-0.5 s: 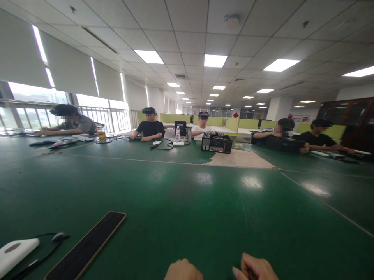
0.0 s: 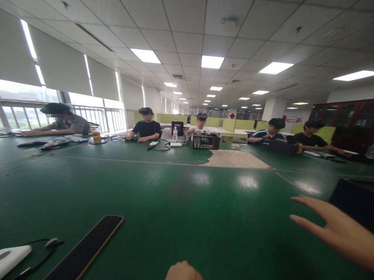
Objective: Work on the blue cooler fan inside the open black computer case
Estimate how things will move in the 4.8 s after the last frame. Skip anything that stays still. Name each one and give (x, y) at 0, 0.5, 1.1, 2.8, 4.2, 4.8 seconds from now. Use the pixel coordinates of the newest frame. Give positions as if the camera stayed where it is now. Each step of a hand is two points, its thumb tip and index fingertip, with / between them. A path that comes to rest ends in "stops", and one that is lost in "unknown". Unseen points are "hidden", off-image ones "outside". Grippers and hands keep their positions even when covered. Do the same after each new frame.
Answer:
open black computer case with blue motherboard: (358, 206) (296, 215) (249, 218) (252, 216) stops
left hand: outside (203, 245)/(186, 260) (235, 202)/(233, 200) (228, 212)/(229, 207) (228, 213)/(230, 208) (227, 211)/(226, 208)
right hand: (294, 215)/(293, 198) (252, 205)/(261, 201) (245, 218)/(241, 214) (240, 219)/(240, 214) (237, 215)/(237, 211) (239, 218)/(238, 212)

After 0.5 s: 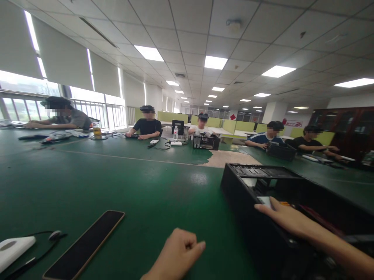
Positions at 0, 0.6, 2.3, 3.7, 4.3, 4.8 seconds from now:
open black computer case with blue motherboard: (295, 218) (249, 219) (253, 217) stops
left hand: (204, 243)/(188, 256) (235, 203)/(234, 201) (227, 212)/(229, 208) (228, 213)/(229, 209) (227, 211)/(226, 209) (226, 211)/(226, 208)
right hand: (252, 207)/(261, 203) (245, 219)/(240, 215) (239, 220)/(239, 215) (236, 216)/(237, 212) (239, 219)/(238, 213) (238, 219)/(238, 213)

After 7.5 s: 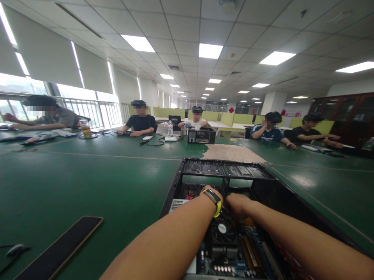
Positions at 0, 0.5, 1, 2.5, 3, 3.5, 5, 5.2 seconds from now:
left hand: (215, 213)/(218, 206) (215, 212)/(218, 205) (220, 210)/(219, 205) (220, 211)/(217, 206) (222, 211)/(218, 206) (224, 210)/(221, 204) (208, 220)/(195, 224) (214, 224)/(214, 219)
right hand: (233, 220)/(232, 212) (237, 220)/(231, 213) (235, 224)/(232, 214) (231, 218)/(232, 213) (232, 219)/(231, 212) (232, 220)/(231, 213) (228, 231)/(223, 227) (226, 231)/(222, 224)

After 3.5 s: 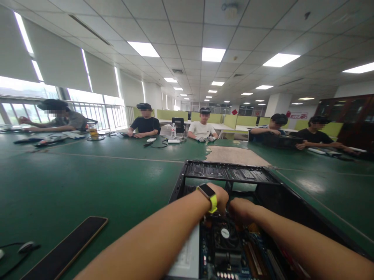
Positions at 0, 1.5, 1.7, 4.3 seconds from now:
left hand: (227, 214)/(224, 207) (210, 223)/(198, 227) (216, 228)/(217, 223) (190, 189)/(191, 180)
right hand: (236, 224)/(234, 217) (231, 235)/(226, 230) (229, 235)/(225, 228) unknown

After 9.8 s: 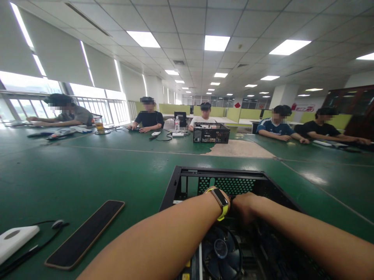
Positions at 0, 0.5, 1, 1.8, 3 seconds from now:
open black computer case with blue fan: (233, 225) (230, 211) (291, 134) stops
left hand: (226, 225)/(226, 215) (170, 223)/(167, 191) (304, 209)/(282, 189) (184, 260)/(165, 271) (184, 269)/(164, 279)

